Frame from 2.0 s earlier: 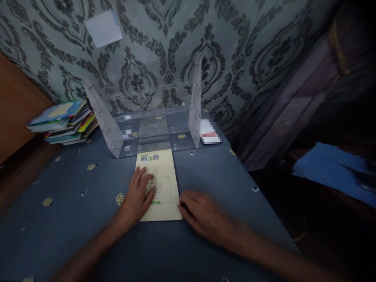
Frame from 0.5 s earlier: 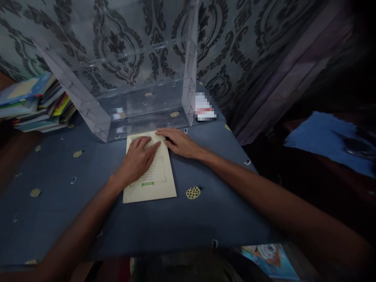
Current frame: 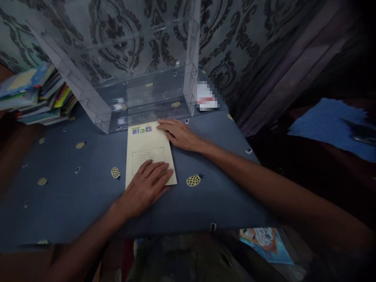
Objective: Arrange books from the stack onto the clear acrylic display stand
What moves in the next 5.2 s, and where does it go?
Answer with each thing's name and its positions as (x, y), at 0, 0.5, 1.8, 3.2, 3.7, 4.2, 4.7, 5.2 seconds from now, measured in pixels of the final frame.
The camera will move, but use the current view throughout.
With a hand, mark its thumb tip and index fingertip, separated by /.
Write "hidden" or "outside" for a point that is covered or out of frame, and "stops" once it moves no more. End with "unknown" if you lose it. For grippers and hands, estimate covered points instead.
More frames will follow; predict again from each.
left hand: (169, 186)/(174, 173) (166, 183)/(171, 174) (167, 190)/(174, 182) (144, 140)/(141, 131) (143, 136)/(141, 130) (151, 134)/(150, 127) (157, 131)/(162, 122) (158, 132)/(165, 122)
right hand: (165, 133)/(155, 129) (170, 154)/(161, 148) (174, 184)/(163, 170) (164, 159)/(157, 145) (158, 145)/(153, 133) (158, 144)/(153, 131) (160, 138)/(160, 123) (161, 139)/(162, 123)

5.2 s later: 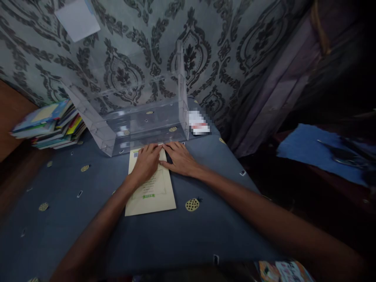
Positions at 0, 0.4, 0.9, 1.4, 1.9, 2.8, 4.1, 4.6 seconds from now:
cream and green illustrated book: (149, 178) (149, 178) (149, 178) (149, 178) (149, 178) (149, 178) (155, 186) (156, 186)
left hand: (157, 155)/(163, 146) (159, 158)/(165, 150) (159, 164)/(167, 159) (158, 176)/(170, 172) (159, 190)/(174, 188) (151, 230)/(168, 215) (133, 201)/(138, 188) (133, 205)/(142, 195)
right hand: (160, 162)/(161, 147) (161, 163)/(161, 149) (165, 166)/(163, 153) (168, 178)/(165, 161) (170, 191)/(166, 169) (172, 207)/(165, 177) (175, 230)/(160, 179) (177, 227)/(160, 177)

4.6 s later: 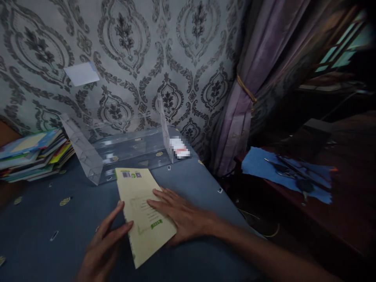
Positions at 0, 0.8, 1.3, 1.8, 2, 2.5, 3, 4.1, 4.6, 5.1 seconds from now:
cream and green illustrated book: (144, 211) (148, 186) (132, 177) (137, 182) (137, 183) (137, 185) (137, 180) (116, 32) (129, 54) (132, 66)
left hand: (120, 236)/(131, 223) (128, 183)/(125, 191) (97, 164)/(114, 163) (108, 172)/(124, 170) (114, 173)/(125, 171) (106, 174)/(119, 175) (104, 171)/(119, 170) outside/(87, 29) (90, 22)/(104, 50) (98, 30)/(110, 61)
right hand: (166, 257)/(148, 202) (159, 199)/(153, 188) (138, 187)/(136, 186) (147, 180)/(140, 179) (147, 182)/(140, 178) (149, 181)/(146, 174) (154, 169)/(153, 173) (138, 17)/(138, 16) (150, 47)/(147, 40) (149, 51)/(149, 51)

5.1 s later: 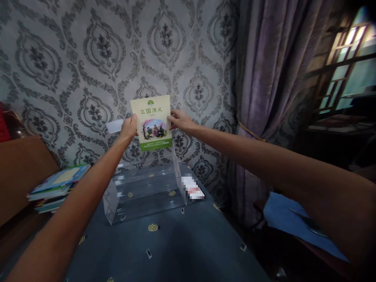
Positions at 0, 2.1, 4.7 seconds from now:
cream and green illustrated book: (153, 125) (154, 137) (153, 135)
left hand: (136, 111)/(140, 124) (145, 132)/(145, 133) (87, 220)/(107, 231)
right hand: (166, 118)/(166, 118) (168, 133)/(165, 132) (131, 264)/(139, 280)

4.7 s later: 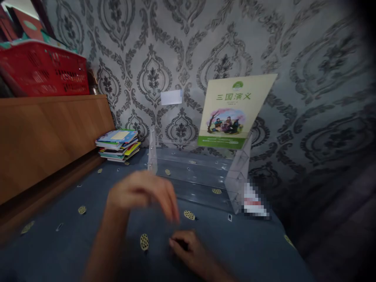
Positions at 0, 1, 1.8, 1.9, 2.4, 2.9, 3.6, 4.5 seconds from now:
blue book with pale yellow panel: (119, 136) (119, 136) (116, 143) (116, 144) (114, 152) (111, 175) (112, 178) (113, 180)
left hand: (153, 195)/(166, 214) (127, 144)/(127, 140) (120, 157)/(120, 148) (120, 158)/(120, 150) (118, 170)/(119, 160) (117, 187)/(118, 180) (115, 180)/(112, 178) (115, 173)/(106, 171)

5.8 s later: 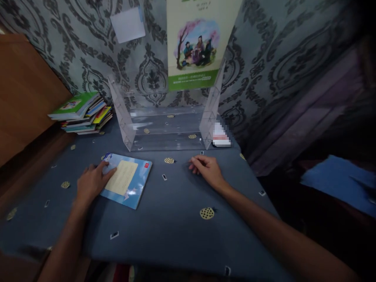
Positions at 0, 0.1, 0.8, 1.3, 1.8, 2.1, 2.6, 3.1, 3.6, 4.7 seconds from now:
blue book with pale yellow panel: (123, 179) (130, 181) (180, 187) (195, 190) (195, 190) (197, 190) (197, 200) (189, 197) (194, 196) (193, 198)
left hand: (113, 168)/(107, 165) (118, 171)/(113, 167) (154, 183)/(151, 176) (166, 185)/(166, 178) (167, 181)/(167, 174) (173, 182)/(172, 171) (174, 171)/(185, 164) (188, 171)/(205, 167) (176, 173)/(179, 167) (171, 172)/(173, 166)
right hand: (188, 158)/(188, 165) (193, 157)/(191, 163) (196, 163)/(194, 172) (178, 186)/(171, 179) (178, 185)/(172, 174) (185, 178)/(182, 165) (203, 193)/(202, 177) (210, 221)/(207, 200) (186, 180)/(176, 169) (183, 175)/(180, 160)

